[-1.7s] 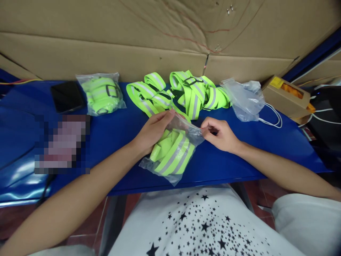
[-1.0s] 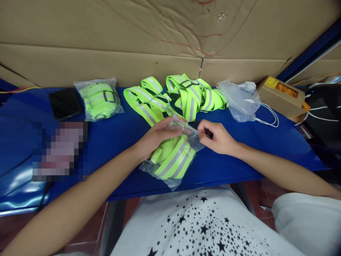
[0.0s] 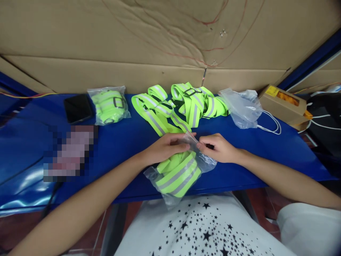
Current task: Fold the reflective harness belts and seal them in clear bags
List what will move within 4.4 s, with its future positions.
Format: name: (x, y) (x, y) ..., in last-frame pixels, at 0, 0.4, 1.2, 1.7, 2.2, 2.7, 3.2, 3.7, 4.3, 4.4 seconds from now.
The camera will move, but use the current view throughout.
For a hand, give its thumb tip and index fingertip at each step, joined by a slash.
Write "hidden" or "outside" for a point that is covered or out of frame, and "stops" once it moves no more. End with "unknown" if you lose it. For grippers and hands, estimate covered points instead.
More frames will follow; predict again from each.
clear zip bag with folded harness: (179, 171) (178, 170) (179, 171) (178, 172) (179, 172) (180, 171) (181, 171) (183, 164) (179, 149) (187, 153)
smartphone showing a timer: (72, 151) (72, 151) (76, 151) (125, 153) (131, 158) (135, 179) stops
left hand: (194, 146)/(199, 137) (113, 136)/(106, 124) (90, 156)/(60, 153) (130, 159)/(101, 138) (140, 160)/(124, 138) (171, 123)/(173, 126) (141, 117)/(136, 133) (170, 122)/(171, 126) (177, 117)/(177, 122) (178, 123)/(177, 125)
right hand: (197, 147)/(209, 153) (195, 147)/(208, 151) (194, 147)/(207, 152) (193, 145)/(201, 150) (192, 144)/(198, 150) (192, 145)/(193, 149) (191, 143)/(196, 149) (191, 134)/(191, 138) (183, 124)/(187, 125) (184, 127)/(189, 128)

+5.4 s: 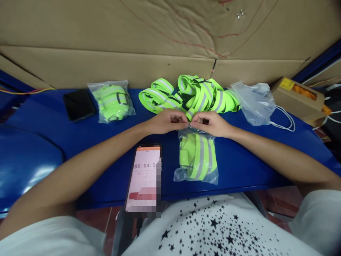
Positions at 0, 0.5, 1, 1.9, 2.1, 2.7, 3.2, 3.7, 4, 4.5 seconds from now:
clear zip bag with folded harness: (197, 155) (199, 151) (176, 79) (127, 91) stops
neon reflective harness belt: (160, 97) (160, 97) (160, 97) (173, 103) (188, 115) (189, 131) (200, 135) (203, 136) (205, 137) (205, 141)
left hand: (191, 128)/(187, 127) (190, 121)/(184, 125) (180, 102)/(184, 114) (170, 102)/(174, 115) (169, 101)/(168, 106) (165, 93)/(165, 90) (179, 108)/(176, 96) (157, 102)/(159, 95) (162, 96)/(160, 91) (177, 112)/(175, 101)
right hand: (190, 126)/(194, 128) (199, 121)/(210, 125) (162, 48)/(170, 67) (177, 116)/(173, 104) (195, 129)/(188, 124) (195, 162)/(182, 148) (199, 148)/(200, 148) (184, 105)/(169, 87) (181, 107)/(174, 91) (183, 111)/(178, 93)

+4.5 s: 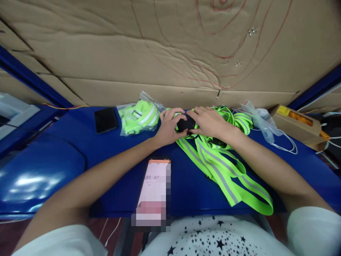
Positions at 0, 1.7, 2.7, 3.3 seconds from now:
neon reflective harness belt: (210, 158) (197, 129) (189, 136) (212, 115)
left hand: (186, 129)/(186, 121) (125, 24)/(141, 13) (212, 127)/(230, 86) (184, 145)/(183, 118)
right hand: (191, 129)/(188, 114) outside (218, 112)/(201, 102) (251, 116)/(245, 95)

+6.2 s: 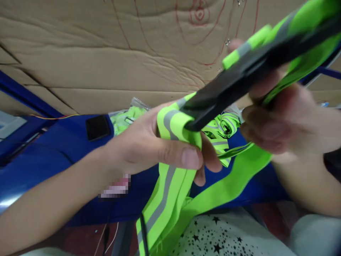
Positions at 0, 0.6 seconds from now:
neon reflective harness belt: (197, 142) (187, 172)
right hand: (259, 99)/(228, 102) (193, 155)/(184, 148)

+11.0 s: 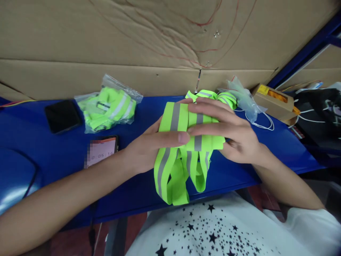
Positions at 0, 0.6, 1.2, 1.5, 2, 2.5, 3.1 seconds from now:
neon reflective harness belt: (188, 142) (187, 145) (180, 148) (179, 133) (180, 139) (192, 155) (190, 137)
left hand: (192, 131)/(200, 109) (194, 152)/(188, 107) (175, 144)/(194, 113) (186, 150)/(179, 102) (195, 157)/(194, 113) (188, 166)/(227, 166) (197, 164)/(192, 112)
right hand: (205, 149)/(190, 139) (193, 143)/(198, 114) (195, 155)/(194, 149) (203, 150)/(208, 103) (201, 149)/(177, 130) (227, 157)/(197, 148) (194, 145)/(189, 126)

